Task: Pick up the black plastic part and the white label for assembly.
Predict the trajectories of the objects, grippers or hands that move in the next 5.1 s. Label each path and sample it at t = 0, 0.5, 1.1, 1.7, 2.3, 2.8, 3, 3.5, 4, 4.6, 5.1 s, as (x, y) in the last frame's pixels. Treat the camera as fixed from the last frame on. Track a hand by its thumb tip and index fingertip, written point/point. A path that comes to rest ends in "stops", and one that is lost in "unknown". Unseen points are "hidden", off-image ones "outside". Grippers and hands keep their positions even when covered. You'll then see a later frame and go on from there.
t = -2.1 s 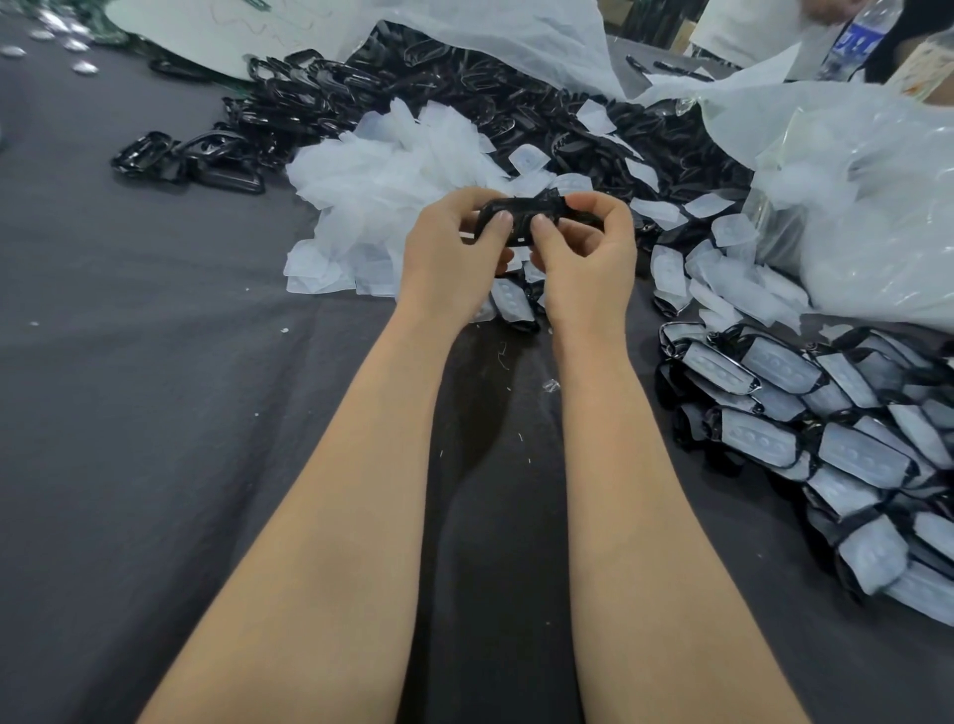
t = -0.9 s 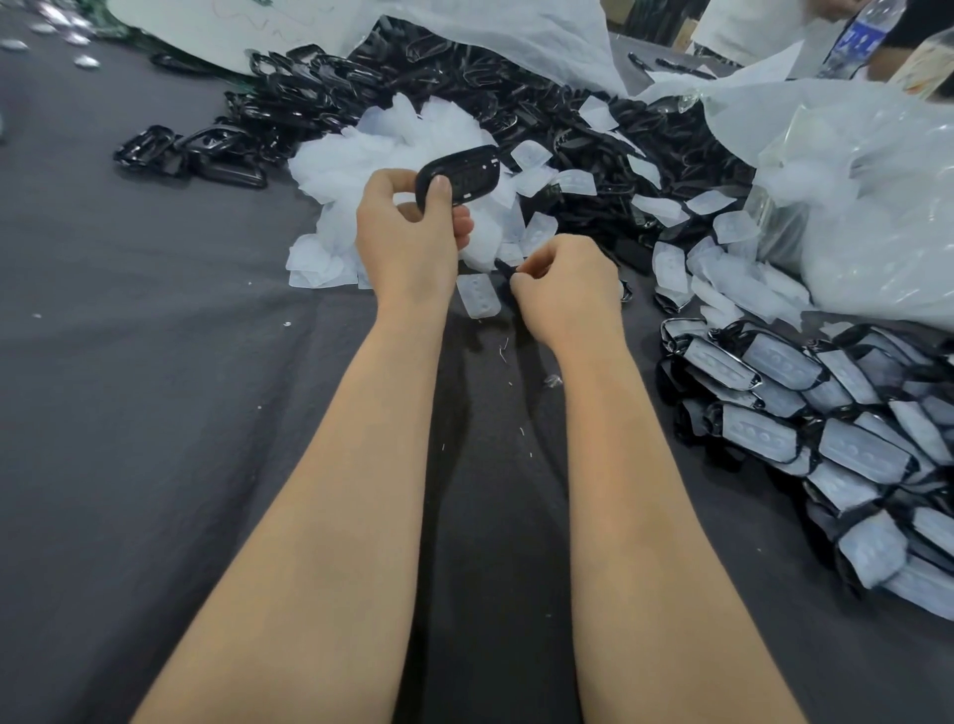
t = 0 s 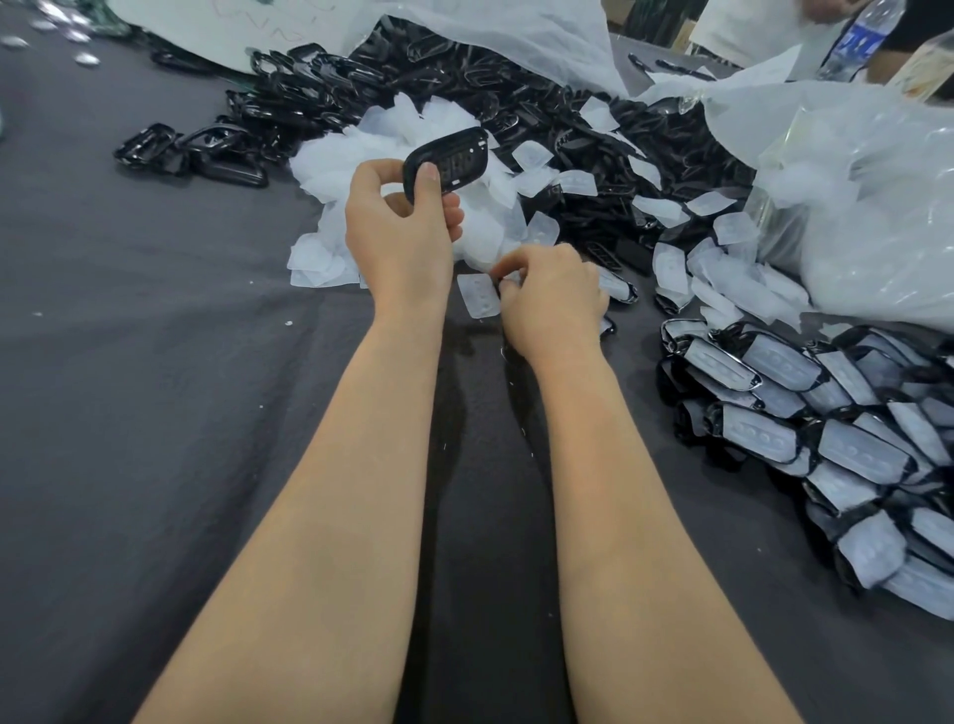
black key fob shell: (446, 163) (449, 165) (456, 168) (459, 168) (469, 175) (497, 197) (495, 199) (500, 201) (515, 202) (531, 202) (530, 210)
translucent white label: (540, 231) (540, 231) (540, 231) (540, 231) (544, 220) (574, 209) (567, 217) (558, 187) (520, 201) (533, 206) (530, 210)
black fob with white label: hidden (565, 263) (559, 267) (550, 295) (551, 302) (552, 310) stops
left hand: (420, 169)/(418, 175) (425, 169)/(424, 175) (432, 173)/(431, 178) (435, 172)/(432, 176) (445, 177)/(442, 182) (470, 196)/(470, 195) (466, 202)/(468, 193) (471, 205)/(471, 190) (505, 196)/(500, 184) (494, 199)/(509, 184) (518, 211)/(509, 200)
right hand: (511, 270)/(491, 264) (600, 296)/(594, 284) (548, 263)/(552, 244) (541, 286)/(556, 307) (531, 236)/(527, 225) (567, 220)/(570, 182) (592, 211)/(576, 197) (564, 203)/(577, 187) (543, 200)/(542, 202) (557, 202)/(561, 204) (554, 203)/(559, 204)

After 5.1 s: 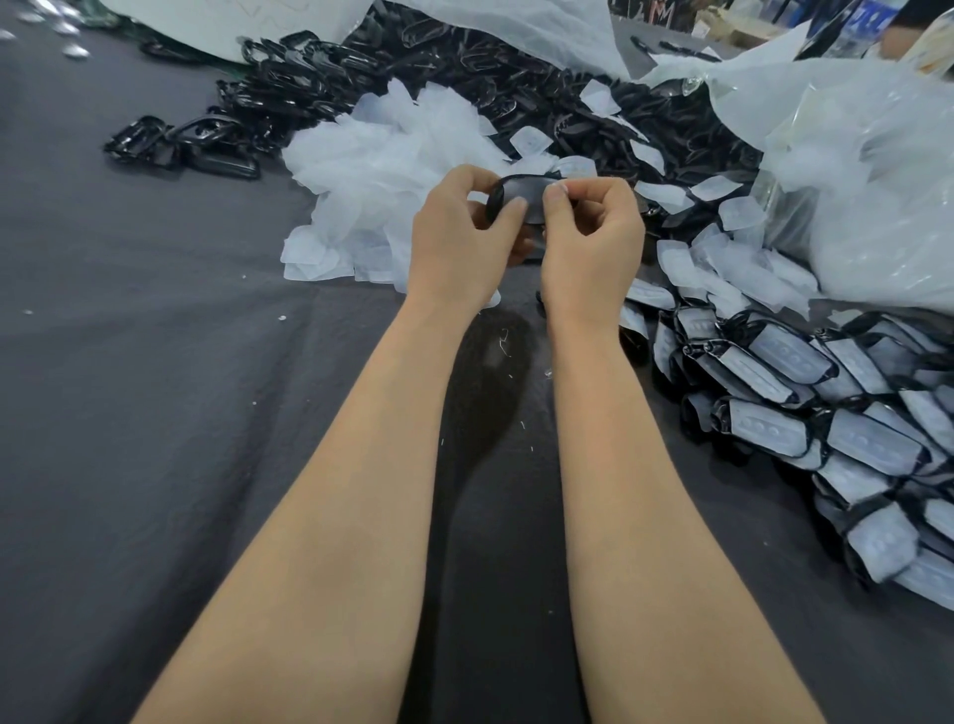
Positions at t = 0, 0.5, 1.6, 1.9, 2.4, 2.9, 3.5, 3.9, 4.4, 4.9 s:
black key fob shell: (529, 199) (519, 196) (518, 203) (519, 207) (516, 219) (518, 223) (514, 214) (509, 217) (514, 210) (799, 260)
translucent white label: (529, 199) (520, 196) (521, 203) (522, 207) (518, 220) (522, 223) (517, 214) (512, 218) (517, 210) (805, 265)
left hand: (517, 199)/(508, 188) (504, 198)/(488, 181) (499, 202)/(488, 187) (501, 205)/(493, 191) (488, 200)/(489, 211) (509, 207)/(494, 207) (494, 214)/(490, 199) (484, 225)/(483, 203) (501, 217)/(493, 190) (786, 227)/(775, 225)
right hand: (554, 191)/(558, 191) (547, 196)/(548, 192) (540, 205)/(548, 197) (545, 209)/(545, 203) (527, 210)/(543, 208) (545, 216)/(551, 218) (533, 224)/(548, 212) (537, 232)/(537, 217) (528, 237)/(538, 216) (855, 262)/(858, 256)

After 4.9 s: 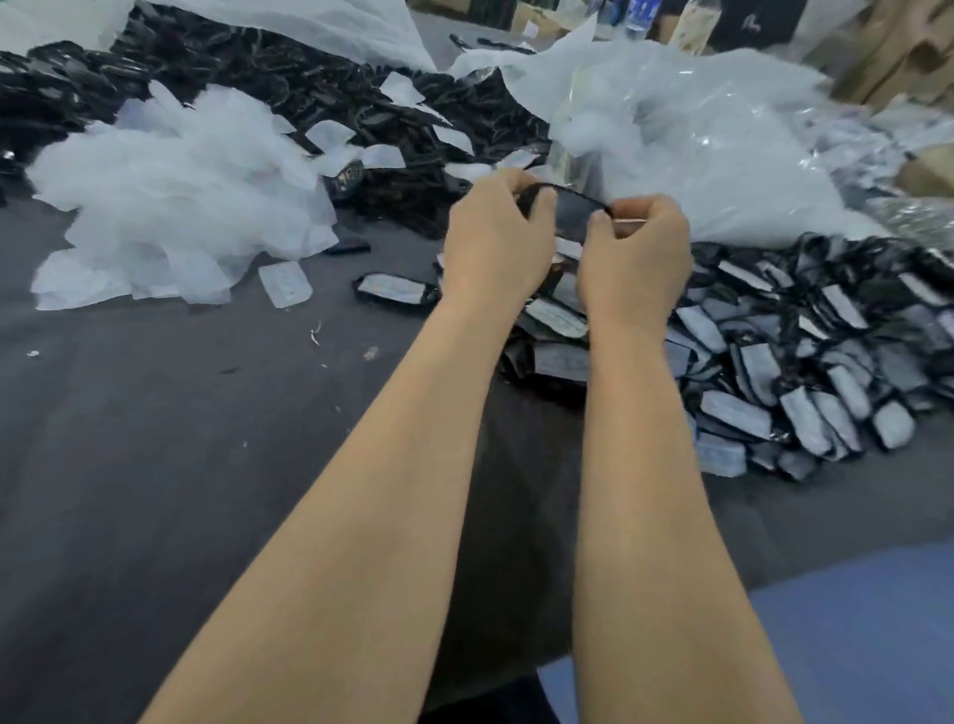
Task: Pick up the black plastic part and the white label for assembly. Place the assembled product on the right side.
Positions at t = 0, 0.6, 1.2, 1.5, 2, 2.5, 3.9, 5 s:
black plastic fob frame: hidden hidden hidden hidden outside outside (260, 193) (282, 218)
left hand: (544, 183)/(542, 184) (577, 210)/(572, 198) outside outside outside outside (232, 214)/(220, 185) (255, 218)/(265, 193)
right hand: (607, 206)/(612, 201) (639, 245)/(630, 225) (109, 121)/(85, 103) outside outside outside (347, 247)/(359, 229) (340, 187)/(334, 201)

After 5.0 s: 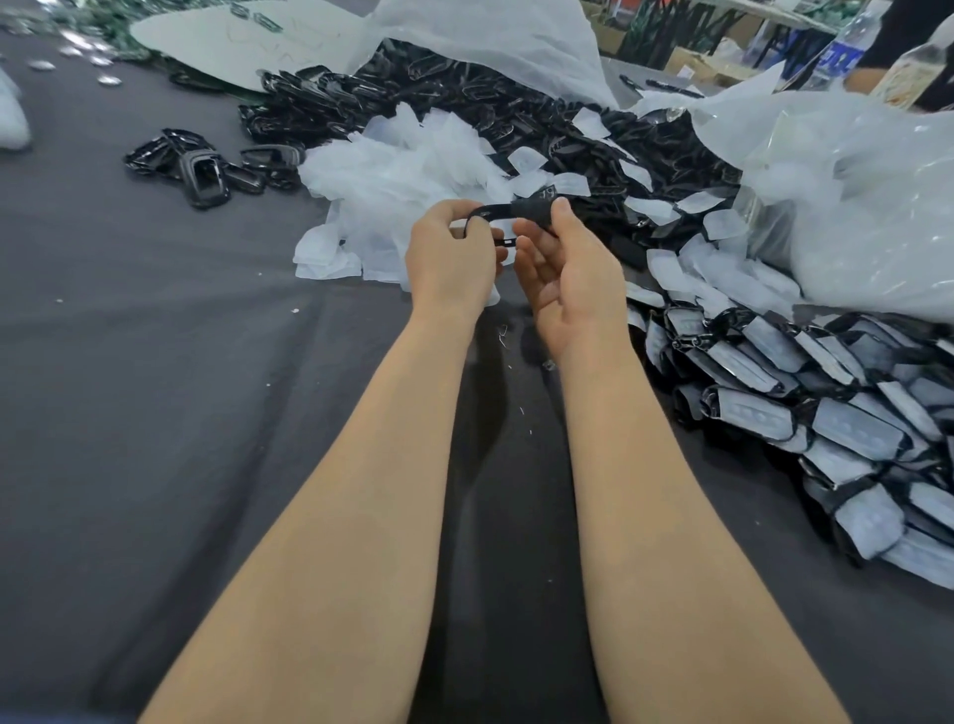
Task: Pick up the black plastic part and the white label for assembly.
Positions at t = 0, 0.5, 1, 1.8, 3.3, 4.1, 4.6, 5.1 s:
black plastic fob frame: (489, 227) (511, 212) (515, 211) (453, 176) (495, 211) (540, 216) (536, 222) (521, 222)
black plastic button insert: (528, 209) (523, 211) (520, 211) (459, 175) (498, 212) hidden hidden hidden
translucent white label: (492, 294) (492, 294) (492, 294) (492, 294) (537, 194) (541, 216) (539, 222) (524, 222)
left hand: (468, 224)/(480, 203) (503, 217)/(494, 210) (494, 216)/(493, 197) (427, 182)/(431, 173) (473, 213)/(476, 195) (512, 215)/(515, 193) (515, 211)/(513, 204) (499, 221)/(501, 206)
right hand: (553, 206)/(546, 218) (526, 233)/(510, 218) (544, 221)/(550, 209) (518, 222)/(518, 225) (555, 212)/(564, 204) (568, 213)/(573, 204) (562, 214)/(572, 212) (547, 221)/(553, 215)

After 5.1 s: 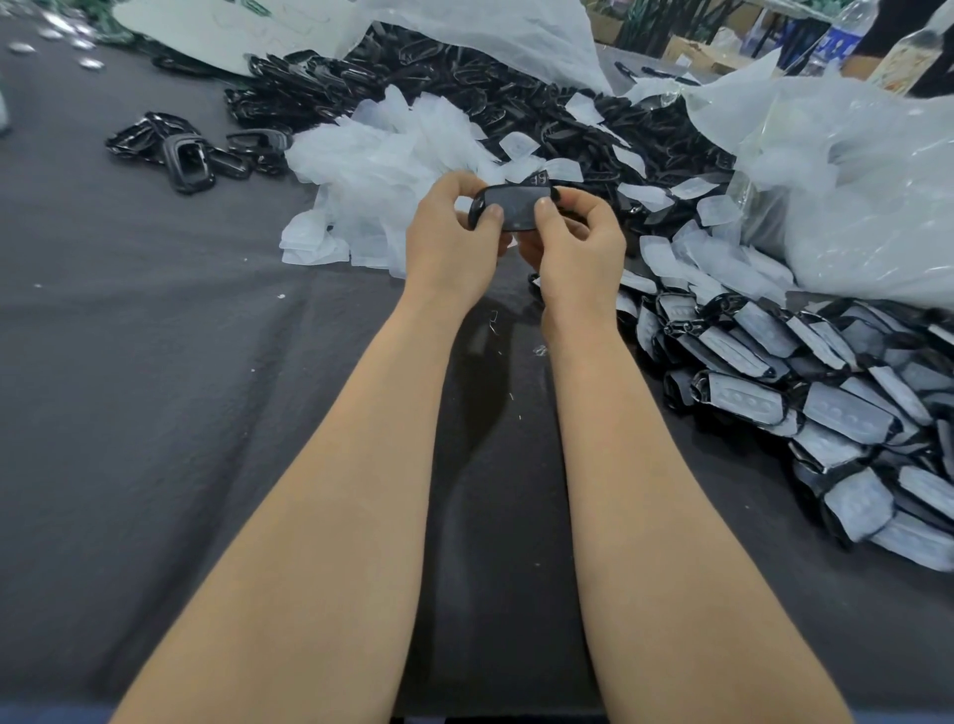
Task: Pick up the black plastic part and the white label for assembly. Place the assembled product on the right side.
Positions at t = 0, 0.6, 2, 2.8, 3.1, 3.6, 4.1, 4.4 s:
black plastic fob frame: (513, 207) (515, 211) (510, 224) (516, 207) (608, 268) (693, 344) hidden hidden
translucent white label: (516, 207) (518, 211) (513, 224) (521, 207) (610, 269) hidden hidden hidden
pile of labeled black fobs: (820, 406) (820, 406) (820, 406) (820, 406) (820, 406) (820, 406) outside outside
left hand: (491, 207)/(492, 190) (496, 208)/(496, 197) (491, 212)/(498, 205) (494, 210)/(488, 188) (590, 248)/(593, 228) (667, 326)/(664, 301) (788, 334)/(758, 294) (827, 326)/(798, 290)
right hand: (539, 206)/(545, 200) (541, 204)/(538, 214) (528, 212)/(522, 208) (528, 227)/(546, 189) (608, 264)/(631, 267) (739, 341)/(740, 347) (824, 362)/(830, 340) (877, 355)/(880, 335)

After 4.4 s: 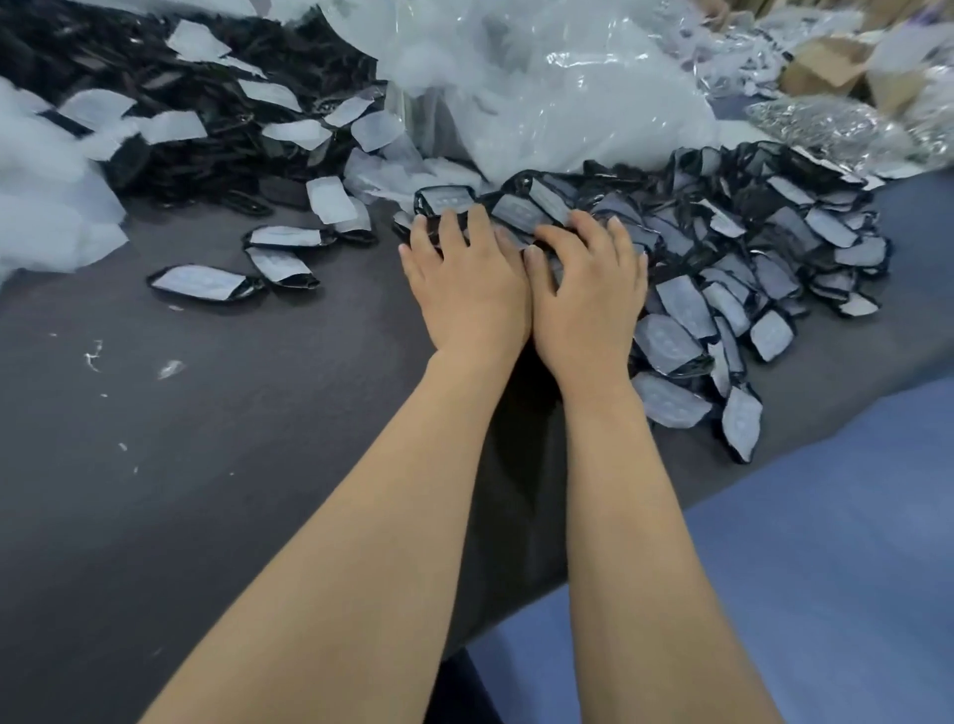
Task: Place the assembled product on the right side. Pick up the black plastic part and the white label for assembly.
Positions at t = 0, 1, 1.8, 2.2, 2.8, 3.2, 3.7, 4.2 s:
black plastic fob frame: hidden hidden hidden (26, 36) (106, 177) (69, 240) outside outside
pile of labeled black fobs: (686, 276) (569, 277) stops
left hand: (493, 231)/(468, 200) (34, 155)/(45, 124) outside outside (70, 185)/(59, 182) (30, 240)/(19, 240) outside outside
right hand: (535, 246)/(542, 223) (220, 178)/(208, 169) (51, 95)/(42, 85) (51, 35)/(33, 16) (143, 206)/(109, 157) (211, 197)/(188, 171) (160, 199)/(136, 165) (112, 193)/(118, 170)

